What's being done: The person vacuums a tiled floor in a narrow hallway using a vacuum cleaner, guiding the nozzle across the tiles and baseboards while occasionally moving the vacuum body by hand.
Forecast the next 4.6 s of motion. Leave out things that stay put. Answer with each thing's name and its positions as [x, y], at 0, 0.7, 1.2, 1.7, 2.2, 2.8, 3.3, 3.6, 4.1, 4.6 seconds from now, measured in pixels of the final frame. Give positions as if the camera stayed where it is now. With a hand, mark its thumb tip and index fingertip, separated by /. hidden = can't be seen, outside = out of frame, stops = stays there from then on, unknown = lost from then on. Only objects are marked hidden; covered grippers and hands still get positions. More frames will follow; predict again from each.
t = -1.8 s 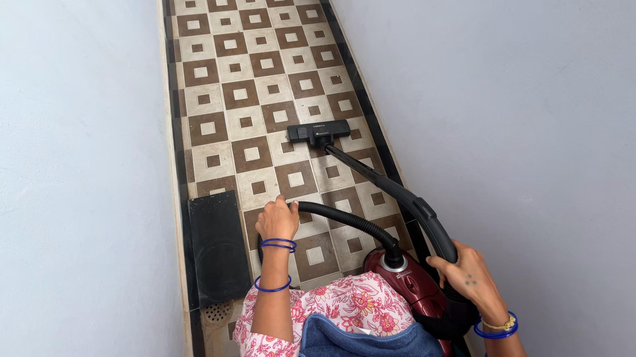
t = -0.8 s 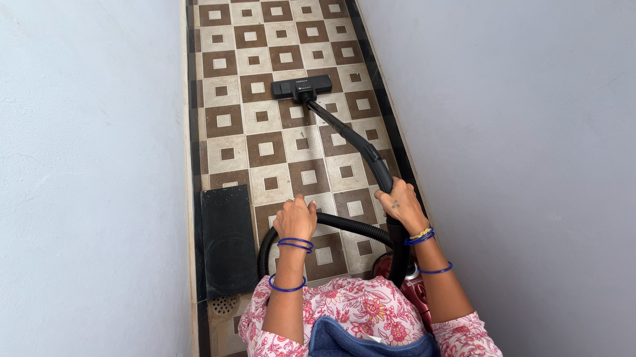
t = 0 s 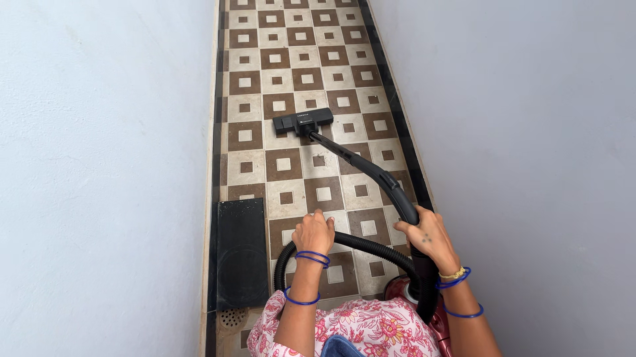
black vacuum wand with floor nozzle: [364, 165] [292, 127] [317, 187] [341, 199] [364, 197] [369, 195] [341, 168] [364, 155] [402, 188] [397, 142]
black ribbed vacuum hose: [336, 237] [322, 236] [325, 242] [326, 249] [323, 248] [331, 246] [328, 247] [328, 245] [334, 243] [338, 238]
right hand: [397, 224]/[406, 225] [318, 172]/[326, 173] [385, 248]/[384, 238] [434, 246]/[430, 238] [472, 241]/[466, 234] [458, 248]/[459, 240] [408, 215]/[409, 205] [422, 208]/[425, 197] [449, 260]/[454, 261] [416, 192]/[430, 191]

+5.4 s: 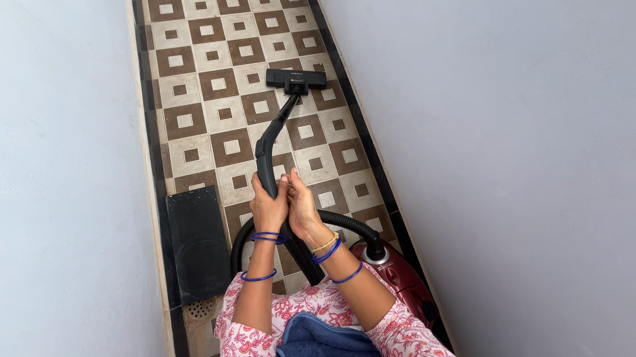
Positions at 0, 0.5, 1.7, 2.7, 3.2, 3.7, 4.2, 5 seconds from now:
black vacuum wand with floor nozzle: [272, 132] [268, 107] [211, 183] [251, 162] [212, 244] [204, 164] [247, 127] [209, 218]
black ribbed vacuum hose: [324, 216] [324, 216] [301, 234] [292, 220] [290, 232] [294, 227] [293, 221] [287, 229]
left hand: [285, 178]/[256, 171] [254, 167]/[235, 136] [132, 279]/[129, 230] [212, 239]/[204, 197] outside/[142, 329] [196, 242]/[172, 216] [231, 188]/[216, 162] [173, 331]/[158, 301]
right hand: [295, 171]/[278, 178] [271, 177]/[285, 160] [248, 241]/[250, 214] [242, 242]/[243, 218] [241, 248]/[243, 226] [242, 241]/[247, 225] [244, 238]/[250, 223] [243, 249]/[248, 234]

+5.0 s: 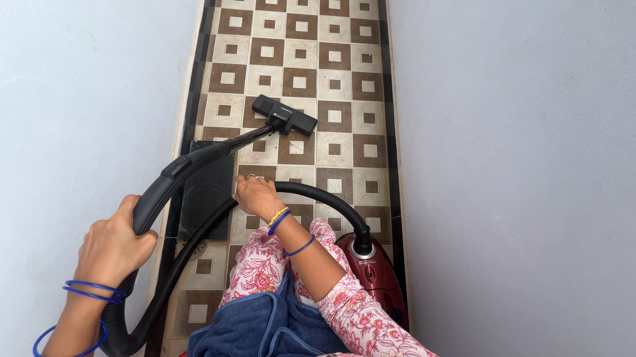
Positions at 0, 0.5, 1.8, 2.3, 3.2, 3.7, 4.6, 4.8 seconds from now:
black vacuum wand with floor nozzle: [207, 155] [248, 114] [271, 97] [275, 113] [267, 190] [264, 224] [274, 224] [268, 222]
black ribbed vacuum hose: [272, 186] [269, 185] [233, 165] [240, 169] [238, 234] [243, 262] [244, 248] [243, 247]
red vacuum cleaner body: [378, 281] [378, 281] [378, 281] [378, 281] [366, 290] [367, 287] [366, 285] [365, 281]
left hand: [146, 237]/[143, 209] [219, 185]/[225, 166] [272, 159]/[251, 152] [277, 174]/[256, 168] [280, 243]/[257, 237] [279, 284]/[258, 279] [286, 296]/[264, 283] [279, 296]/[257, 284]
right hand: [234, 197]/[244, 186] [232, 195]/[237, 183] [272, 177]/[277, 169] [320, 211]/[333, 197] [361, 316]/[377, 275] [364, 311]/[375, 269] [365, 312]/[375, 267] [365, 306]/[375, 262]

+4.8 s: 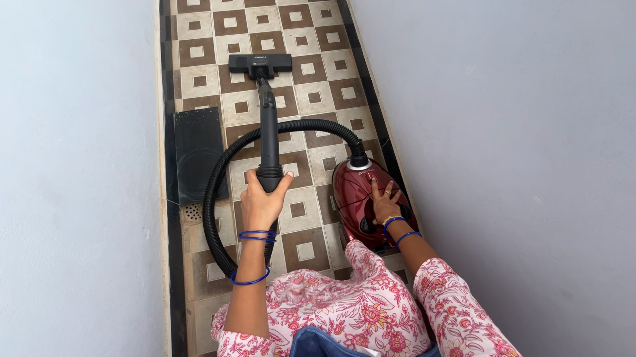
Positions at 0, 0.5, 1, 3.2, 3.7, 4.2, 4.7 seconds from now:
black vacuum wand with floor nozzle: [267, 107] [260, 97] [249, 95] [259, 108] [262, 107] [260, 103] [263, 119]
black ribbed vacuum hose: [248, 137] [245, 133] [235, 139] [235, 193] [237, 191] [236, 192] [240, 205]
left hand: [292, 176]/[268, 178] [286, 164]/[266, 170] [277, 158]/[262, 169] [283, 168]/[264, 177] [286, 168]/[266, 175] [285, 163]/[266, 172] [289, 176]/[270, 184]
right hand: [374, 224]/[375, 179] [374, 220]/[373, 176] [384, 230]/[377, 194] unknown

